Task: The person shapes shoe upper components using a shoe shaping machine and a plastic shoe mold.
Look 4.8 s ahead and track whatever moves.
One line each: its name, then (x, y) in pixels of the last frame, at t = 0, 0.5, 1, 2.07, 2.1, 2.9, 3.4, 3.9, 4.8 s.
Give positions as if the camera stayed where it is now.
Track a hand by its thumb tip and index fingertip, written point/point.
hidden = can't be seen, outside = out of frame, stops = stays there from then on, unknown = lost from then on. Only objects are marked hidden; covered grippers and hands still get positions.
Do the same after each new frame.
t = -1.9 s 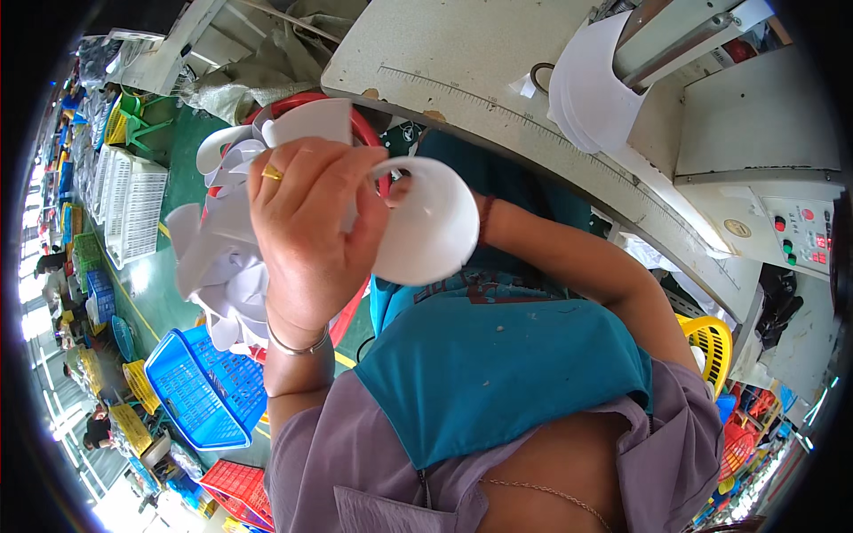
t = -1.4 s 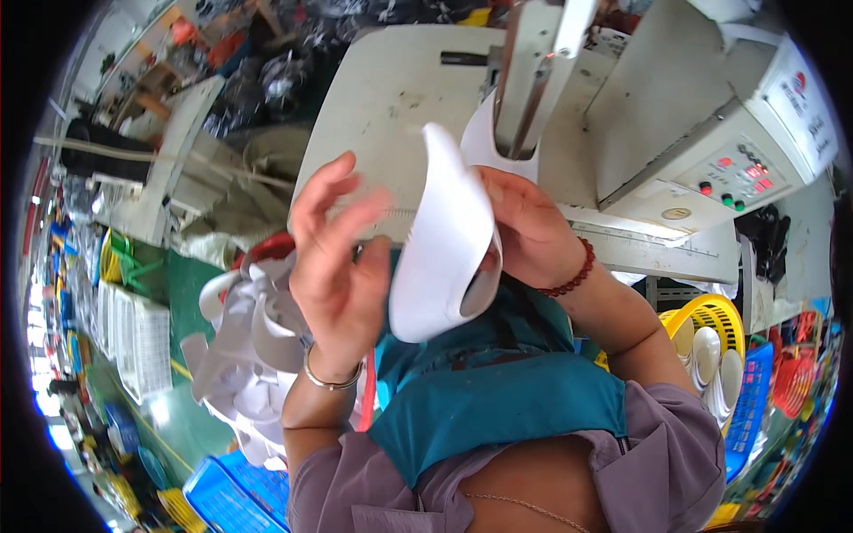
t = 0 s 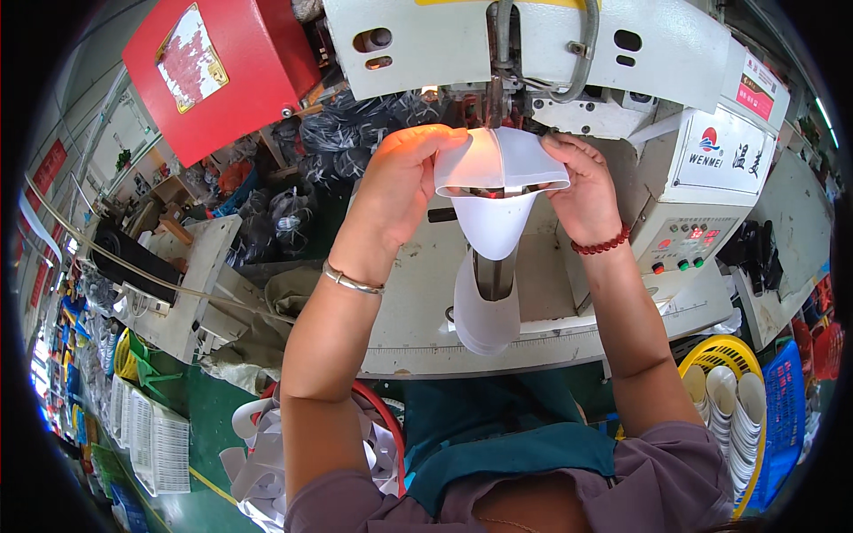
white shoe upper: (500, 187) (497, 192) (497, 196) (516, 228) (517, 224) (486, 308) stops
white shoe upper: hidden hidden hidden hidden hidden hidden (361, 449) (393, 459) (430, 390)
left hand: (451, 130)/(468, 137) (446, 120)/(466, 131) (444, 119)/(464, 132) (471, 202)/(472, 168) (481, 202)/(477, 166) (297, 433)/(281, 423) (365, 459)/(361, 452) (346, 438)/(345, 427) (412, 385)/(425, 356)
right hand: (552, 141)/(541, 140) (549, 136)/(537, 134) (549, 137)/(541, 135) (550, 181)/(530, 184) (557, 177)/(534, 181) (508, 332)/(496, 327) (362, 438)/(373, 444) (387, 455)/(394, 452) (496, 378)/(481, 345)

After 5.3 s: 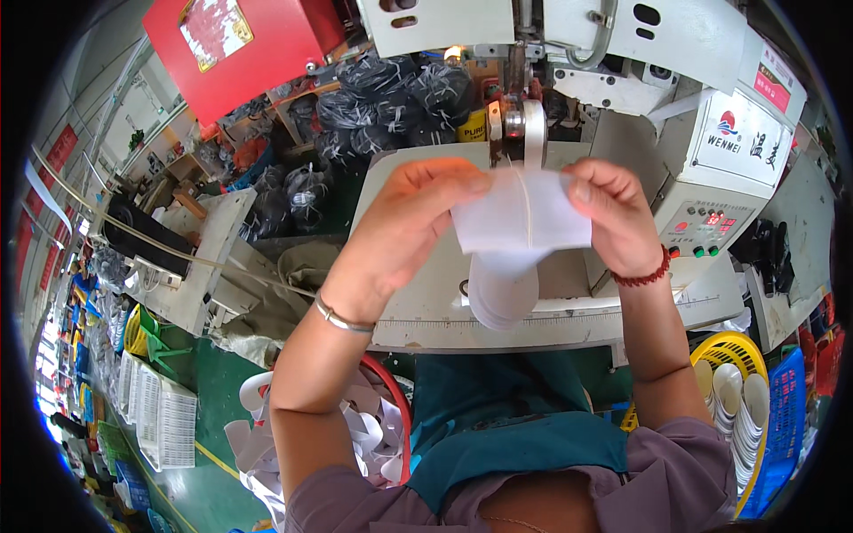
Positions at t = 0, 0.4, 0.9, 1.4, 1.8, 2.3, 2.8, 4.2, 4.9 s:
white shoe upper: (521, 220) (517, 159) (515, 155) (514, 160) (513, 162) (511, 182) (511, 216) (493, 279) (493, 279)
left hand: (476, 181)/(490, 184) (484, 108)/(492, 116) (472, 93)/(487, 103) (469, 89)/(485, 102) (472, 89)/(491, 103) (470, 103)/(495, 113) (476, 170)/(490, 148) (243, 434)/(222, 423) (306, 489)/(299, 488)
right hand: (571, 189)/(557, 195) (576, 120)/(561, 119) (569, 108)/(553, 107) (564, 104)/(548, 100) (563, 103)/(547, 98) (559, 115)/(543, 118) (553, 158)/(530, 162) (523, 317)/(518, 310) (348, 464)/(317, 443)

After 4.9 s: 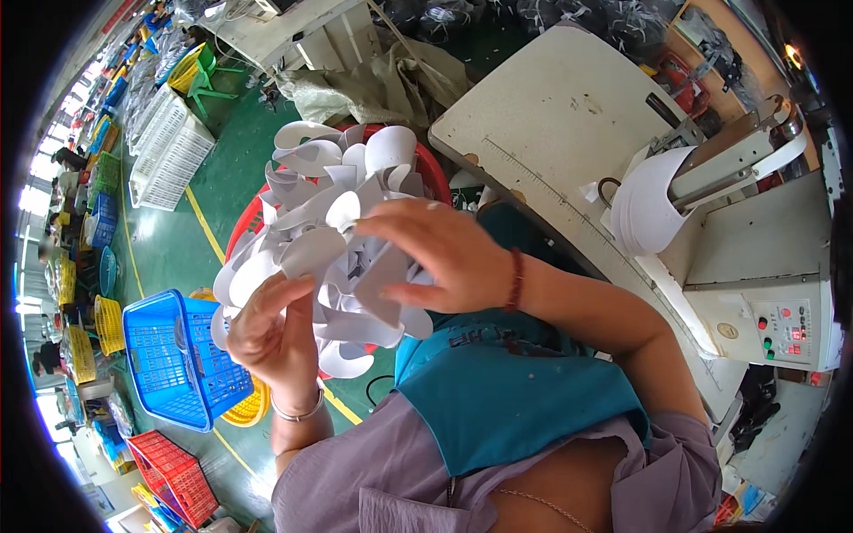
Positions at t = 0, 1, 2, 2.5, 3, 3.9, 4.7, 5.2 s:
white shoe upper: hidden (584, 218) (704, 219) (760, 277) (826, 235) hidden (799, 151) (797, 152)
white shoe upper: hidden (518, 274) (591, 207) (526, 205) (662, 154) (723, 105) (706, 100) (704, 101)
left hand: (307, 287)/(302, 281) (307, 189)/(293, 170) (613, 296)/(647, 279) (499, 251)/(494, 227) (698, 117)/(706, 121) (771, 88)/(768, 95) (757, 72)/(757, 86) (753, 67)/(757, 87)
right hand: (385, 281)/(370, 233) (639, 199)/(613, 207) (737, 229)/(723, 201) (784, 298)/(785, 284) (782, 210)/(767, 184) (804, 161)/(798, 148) (796, 149)/(790, 139) (795, 148)/(788, 135)

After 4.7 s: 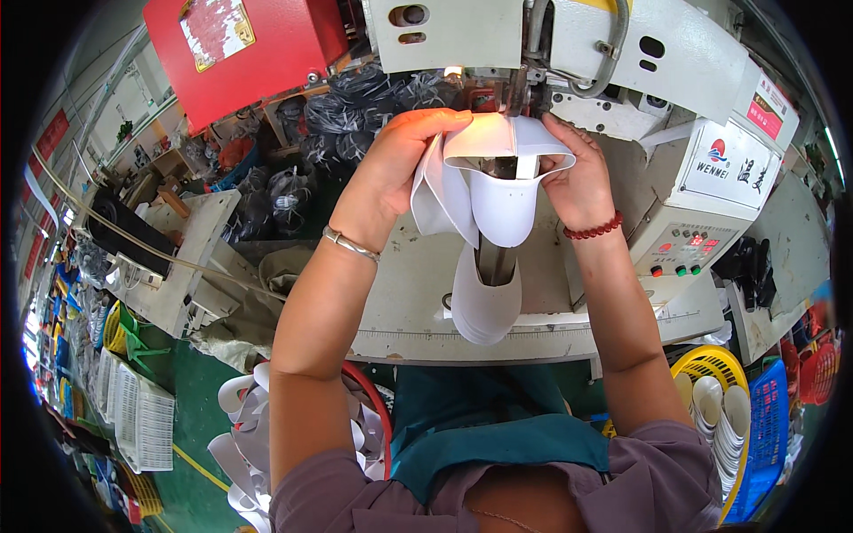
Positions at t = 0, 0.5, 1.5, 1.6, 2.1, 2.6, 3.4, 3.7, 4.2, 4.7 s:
white shoe upper: (507, 177) (505, 180) (494, 232) (491, 237) (486, 281) (490, 302) stops
white shoe upper: (439, 197) (436, 201) (419, 243) (413, 245) (423, 280) (398, 291) (483, 298) (512, 218) (507, 180) (505, 179)
left hand: (460, 117)/(475, 122) (455, 115)/(473, 125) (460, 180)/(470, 171) (459, 184)/(465, 172) (458, 244)/(463, 223) (426, 251)/(434, 238) (449, 237)/(468, 254) (470, 169)/(478, 185) (477, 111)/(489, 129) (472, 103)/(483, 125)
right hand: (553, 121)/(542, 121) (553, 121)/(539, 119) (534, 172)/(512, 176) (532, 178)/(509, 183) (521, 218)/(514, 229) (534, 246)/(530, 243) (490, 292)/(456, 278) (570, 181)/(550, 181) (562, 133)/(545, 130) (555, 125)/(539, 125)

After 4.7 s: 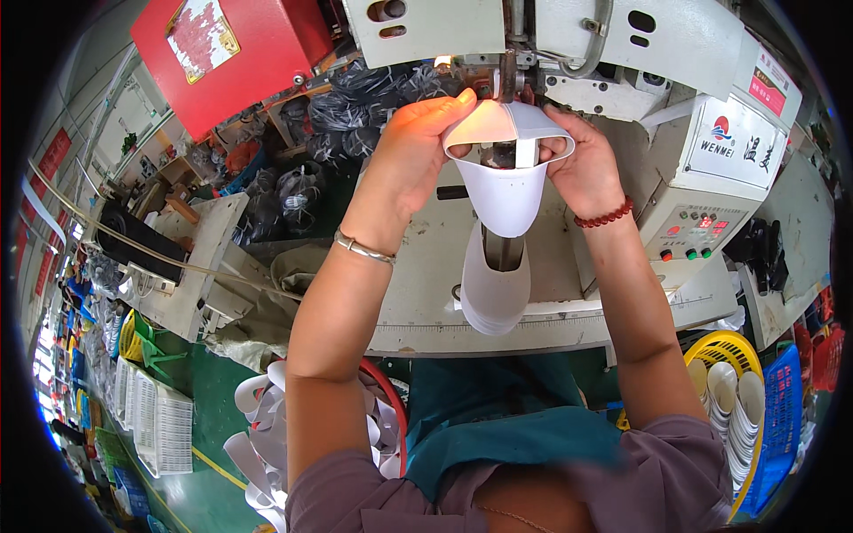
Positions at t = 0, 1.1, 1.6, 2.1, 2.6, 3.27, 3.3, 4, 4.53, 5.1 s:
white shoe upper: (507, 167) (501, 196) (505, 233) (506, 266) (491, 282) stops
white shoe upper: hidden hidden hidden hidden hidden hidden hidden (359, 418) (429, 370) (501, 296)
left hand: (468, 91)/(482, 113) (458, 108)/(476, 127) (478, 201)/(494, 176) (484, 248)/(482, 221) (333, 409)/(328, 389) (314, 418)/(311, 417) (315, 417)/(312, 416) (298, 426)/(298, 423) (401, 392)/(405, 382) (480, 277)/(506, 254)
right hand: (555, 110)/(539, 111) (547, 130)/(531, 137) (541, 174)/(518, 188) (546, 213)/(540, 214) (520, 312)/(515, 303) (435, 388)/(423, 386) (431, 389)/(420, 387) (380, 415)/(378, 405) (442, 366)/(431, 356) (551, 259)/(515, 263)

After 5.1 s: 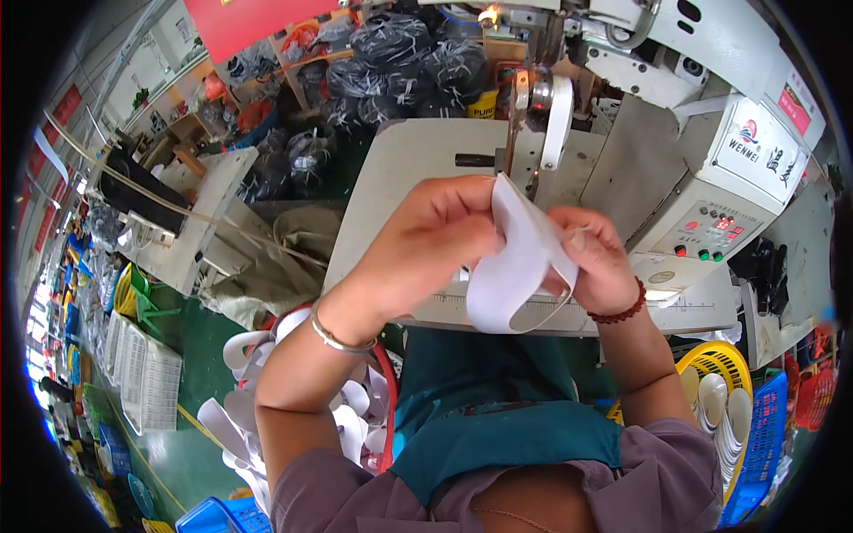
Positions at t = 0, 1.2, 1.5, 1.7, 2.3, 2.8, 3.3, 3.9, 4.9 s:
white shoe upper: (517, 260) (535, 134) (536, 136) (535, 136) (532, 156) (525, 190) (516, 238) (487, 253) (487, 253)
left hand: (501, 235)/(528, 216) (492, 60)/(508, 70) (492, 61)/(507, 70) (492, 63)/(506, 71) (491, 77)/(516, 84) (490, 136)/(512, 125) (502, 205)/(508, 180) (238, 387)/(207, 368) (313, 446)/(301, 428)
right hand: (574, 227)/(535, 228) (597, 98)/(586, 95) (593, 101)/(584, 98) (592, 99)/(587, 99) (589, 109)/(578, 118) (569, 136)/(544, 152) (566, 200)/(562, 202) (551, 256)/(546, 241) (337, 459)/(283, 412)

